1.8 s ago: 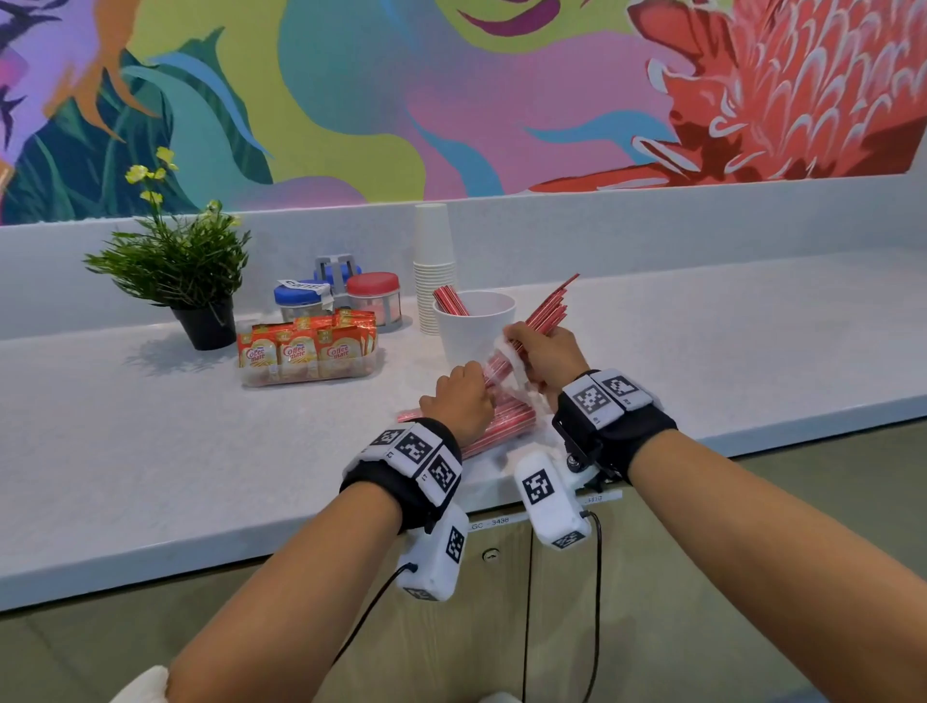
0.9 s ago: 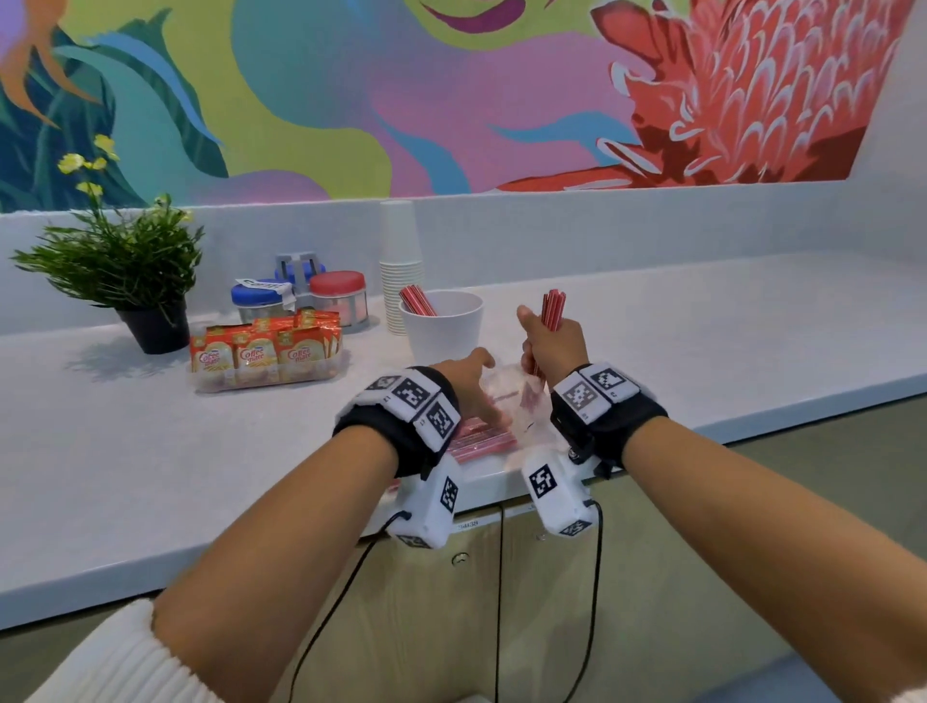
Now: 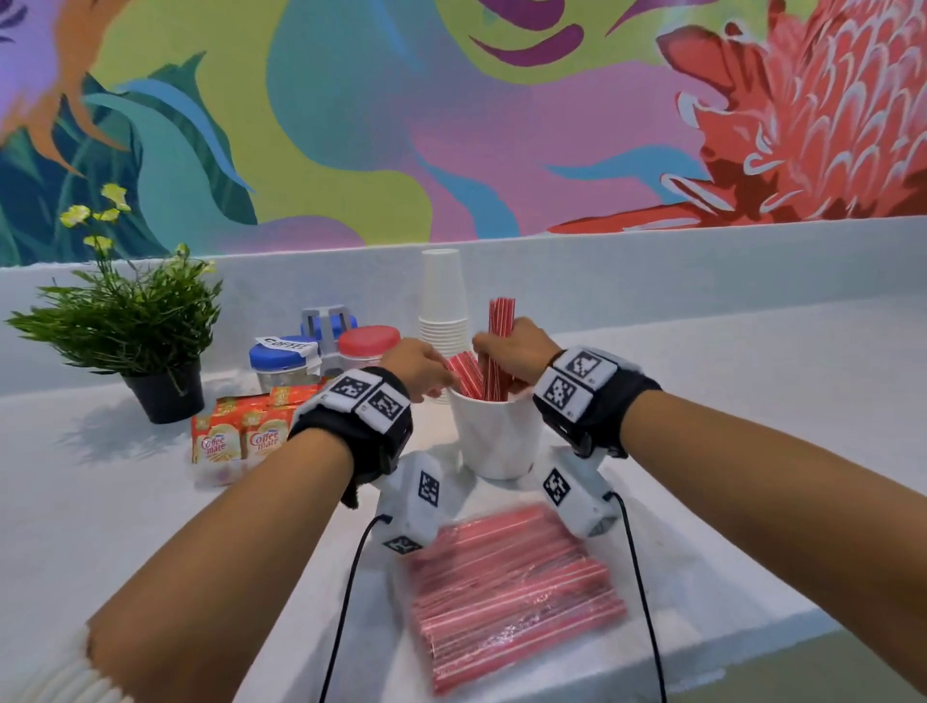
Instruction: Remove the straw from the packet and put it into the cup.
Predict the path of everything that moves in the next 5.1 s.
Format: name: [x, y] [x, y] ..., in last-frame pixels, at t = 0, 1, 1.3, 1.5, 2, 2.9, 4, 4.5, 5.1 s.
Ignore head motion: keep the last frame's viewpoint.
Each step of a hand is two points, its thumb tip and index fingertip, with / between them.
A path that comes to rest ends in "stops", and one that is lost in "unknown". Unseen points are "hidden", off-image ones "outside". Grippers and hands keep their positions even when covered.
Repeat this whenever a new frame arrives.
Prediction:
clear plastic packet of red straws: [507, 587] [507, 587] [507, 587] [507, 587] [507, 587] [507, 587] [550, 561] stops
bunch of red straws: [498, 352] [468, 366] [472, 371] [474, 370] [461, 361] [476, 375] hidden hidden hidden
left hand: [459, 375]/[456, 375] [451, 351]/[446, 344] [455, 359]/[441, 340] [457, 358]/[455, 344] [459, 370]/[451, 318] [460, 349]/[450, 329] [565, 570]/[502, 533] [544, 561]/[482, 536] [545, 574]/[492, 539]
right hand: [466, 342]/[476, 355] [455, 395]/[465, 375] [468, 388]/[493, 366] [474, 393]/[491, 394] [463, 394]/[475, 384] [467, 375]/[490, 361] [593, 510]/[596, 522] [582, 527]/[555, 516] [600, 527]/[580, 521]

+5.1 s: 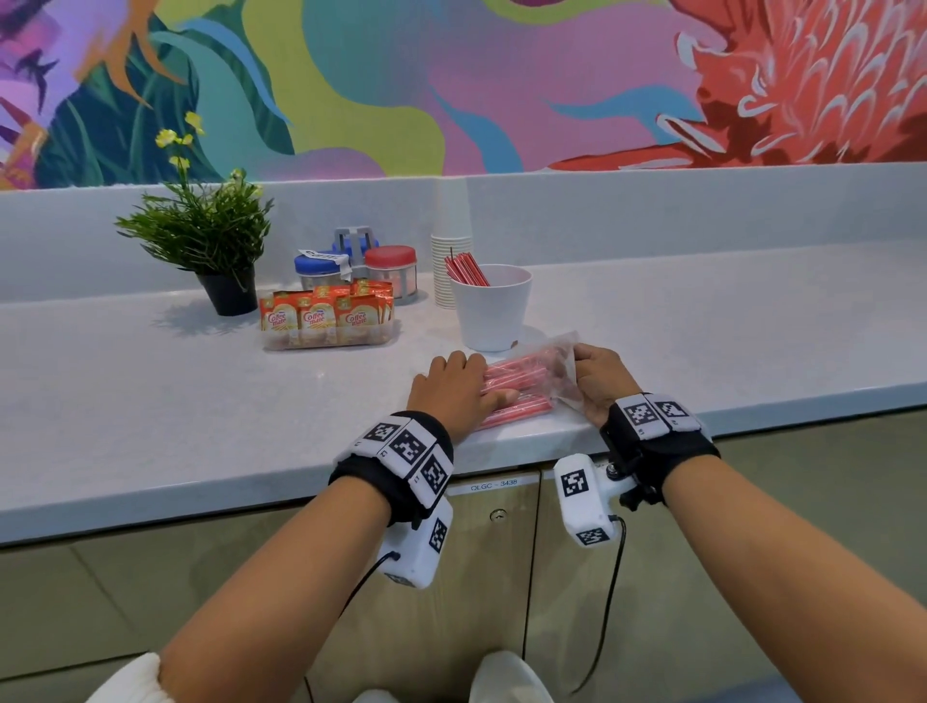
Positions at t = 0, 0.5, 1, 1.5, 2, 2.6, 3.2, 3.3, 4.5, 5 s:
clear plastic packet of red straws: [519, 386] [515, 384] [519, 383] [520, 386] [518, 388] [522, 392] [513, 400] [490, 399] stops
bunch of red straws: hidden hidden hidden [526, 341] [544, 308] [594, 292] [587, 290] [585, 259] [491, 159] [475, 234]
left hand: [511, 390]/[478, 376] [506, 386]/[475, 373] [519, 378]/[488, 364] [534, 367]/[503, 355] [521, 349]/[505, 349] [525, 390]/[516, 330] [519, 386]/[509, 338] [517, 346]/[502, 311] [460, 257]/[455, 254] [451, 252]/[454, 251]
right hand: [554, 372]/[538, 361] [518, 358]/[522, 368] [519, 346]/[514, 352] [540, 306]/[555, 321] [524, 293]/[525, 303] [580, 266]/[578, 276] [564, 260]/[572, 273] [564, 224]/[571, 237] [470, 136]/[474, 139] [450, 211]/[456, 222]

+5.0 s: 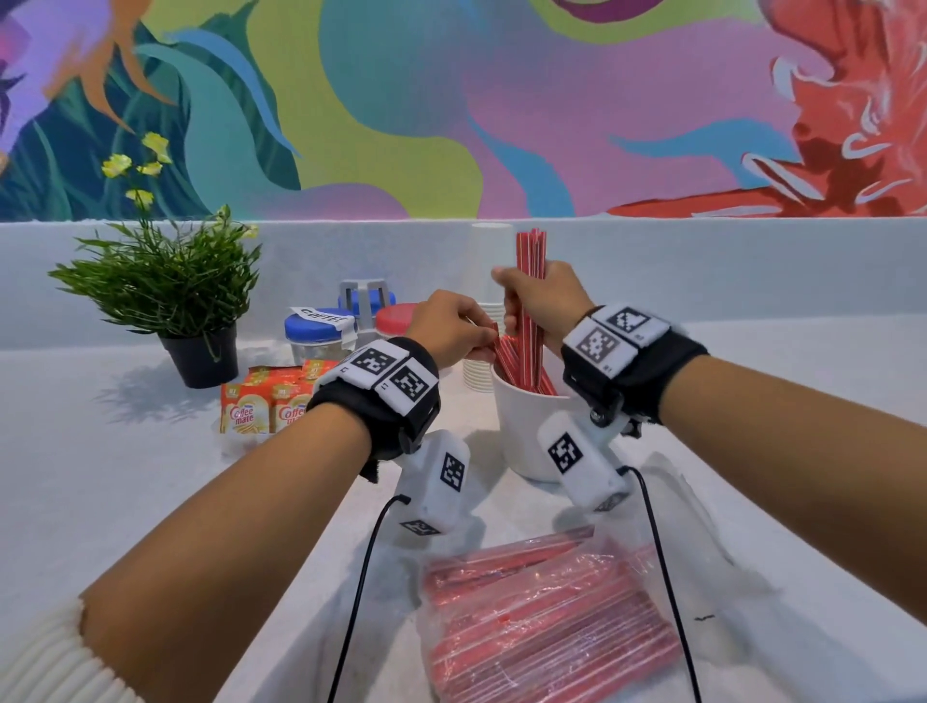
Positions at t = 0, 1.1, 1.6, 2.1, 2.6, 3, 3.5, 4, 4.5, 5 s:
clear plastic packet of red straws: [547, 616] [547, 616] [547, 616] [547, 616] [547, 616] [619, 608] [595, 580] [601, 583] stops
bunch of red straws: [530, 309] [524, 354] [520, 360] hidden hidden hidden hidden hidden hidden hidden
left hand: [493, 331]/[498, 331] [478, 346]/[486, 305] [516, 347]/[504, 308] [522, 340]/[501, 296] [638, 486]/[609, 442] [620, 631]/[565, 547] [612, 622]/[538, 537] [595, 570]/[520, 535] [611, 586]/[542, 539] [608, 586]/[546, 534]
right hand: [494, 274]/[505, 292] [511, 372]/[525, 359] [531, 366]/[511, 333] [559, 340]/[552, 314] [656, 456]/[656, 469] [681, 515]/[684, 520] [632, 523]/[641, 528] [639, 570]/[618, 522] [633, 537]/[637, 556] [649, 525]/[635, 529]

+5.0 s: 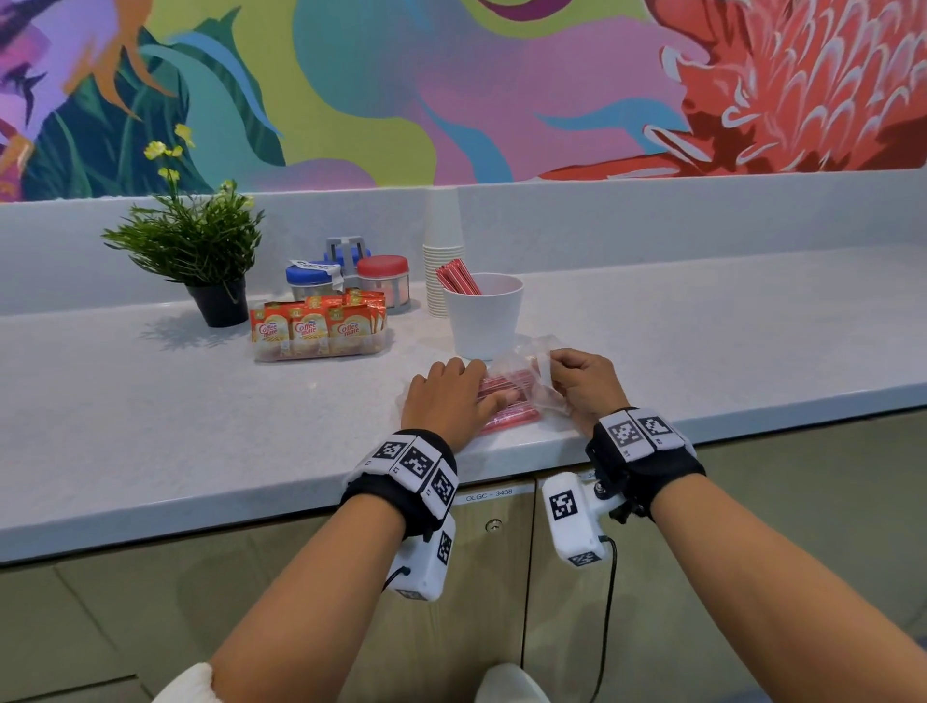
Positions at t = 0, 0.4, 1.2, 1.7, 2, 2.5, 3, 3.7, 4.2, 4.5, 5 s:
clear plastic packet of red straws: [510, 394] [510, 397] [506, 394] [509, 397] [500, 403] [500, 410] [477, 418] stops
bunch of red straws: hidden [531, 375] [549, 360] [570, 329] [591, 288] [571, 325] [511, 179] [473, 267] [471, 279] stops
left hand: [509, 390]/[477, 376] [508, 391]/[480, 376] [495, 382]/[474, 377] [496, 381]/[474, 383] [490, 387]/[505, 359] [511, 400]/[507, 371] [450, 246]/[448, 251] [447, 262]/[441, 278] [451, 248]/[449, 261] [452, 273]/[443, 257] [459, 275]/[460, 274]
right hand: [535, 360]/[526, 363] [532, 373]/[532, 370] [535, 354]/[536, 363] [566, 294]/[566, 318] [582, 235]/[579, 269] [539, 277]/[558, 310] [491, 112]/[496, 160] [447, 282]/[457, 284] [465, 269]/[476, 260] [477, 287]/[478, 268] [481, 281]/[465, 245]

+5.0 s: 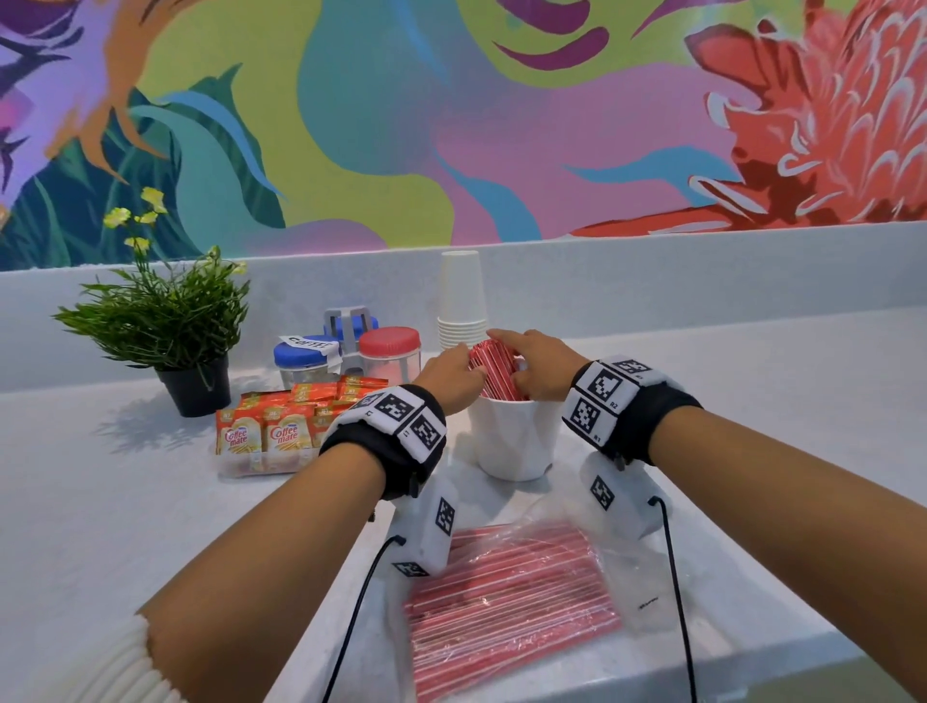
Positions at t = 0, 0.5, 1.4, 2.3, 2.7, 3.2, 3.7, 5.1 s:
clear plastic packet of red straws: [513, 597] [513, 597] [551, 572] [554, 568] [551, 564] [557, 559] [546, 506] [503, 594]
bunch of red straws: hidden hidden hidden hidden hidden hidden [541, 415] [646, 399]
left hand: [482, 366]/[484, 360] [453, 345]/[453, 322] [588, 629]/[519, 521] [555, 592]/[499, 551] [552, 576]/[505, 549] [558, 553]/[539, 514] [527, 474]/[532, 445] [529, 525]/[534, 487]
right hand: [511, 373]/[490, 325] [563, 316]/[544, 304] [636, 512]/[631, 533] [612, 511]/[587, 510] [585, 539]/[561, 530] [599, 521]/[579, 515] [548, 371]/[540, 371] [598, 336]/[605, 392]

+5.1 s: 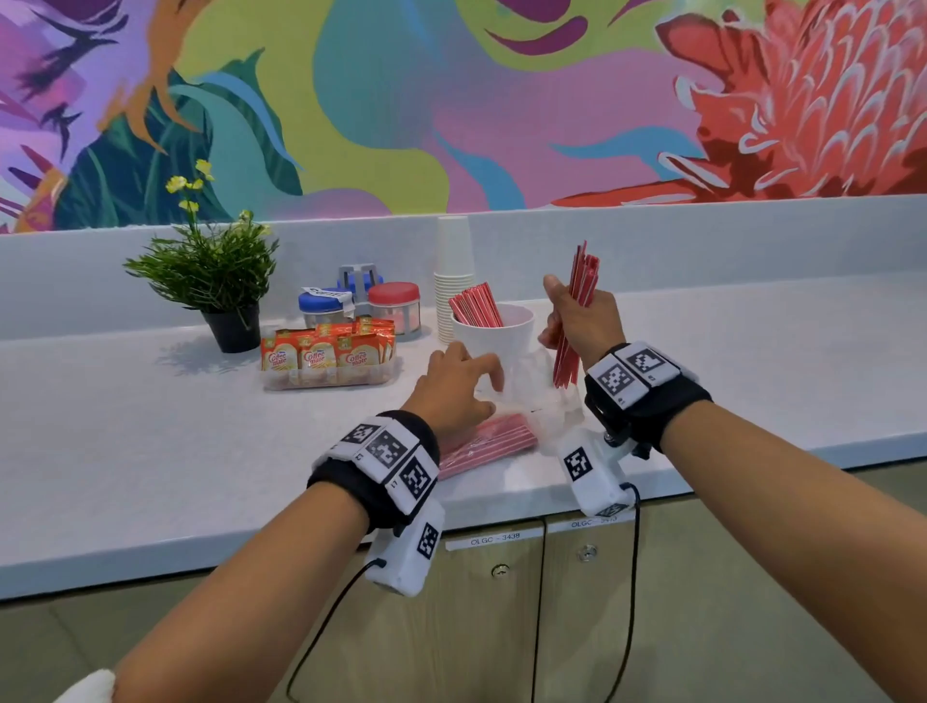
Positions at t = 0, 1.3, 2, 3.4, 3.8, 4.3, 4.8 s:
clear plastic packet of red straws: [487, 441] [487, 441] [487, 441] [487, 441] [498, 442] [497, 439] [511, 438]
bunch of red straws: [575, 316] [495, 256] [479, 312] hidden hidden hidden hidden
left hand: [495, 403]/[500, 380] [455, 295]/[448, 298] [447, 272]/[458, 285] [475, 297]/[454, 277] [497, 421]/[480, 393] [491, 441]/[464, 426] [521, 447]/[489, 432]
right hand: [545, 273]/[548, 311] [469, 213]/[480, 245] [463, 278]/[474, 278] [553, 340]/[555, 346] [544, 414]/[532, 407] [514, 429]/[504, 418] [530, 426]/[518, 415]

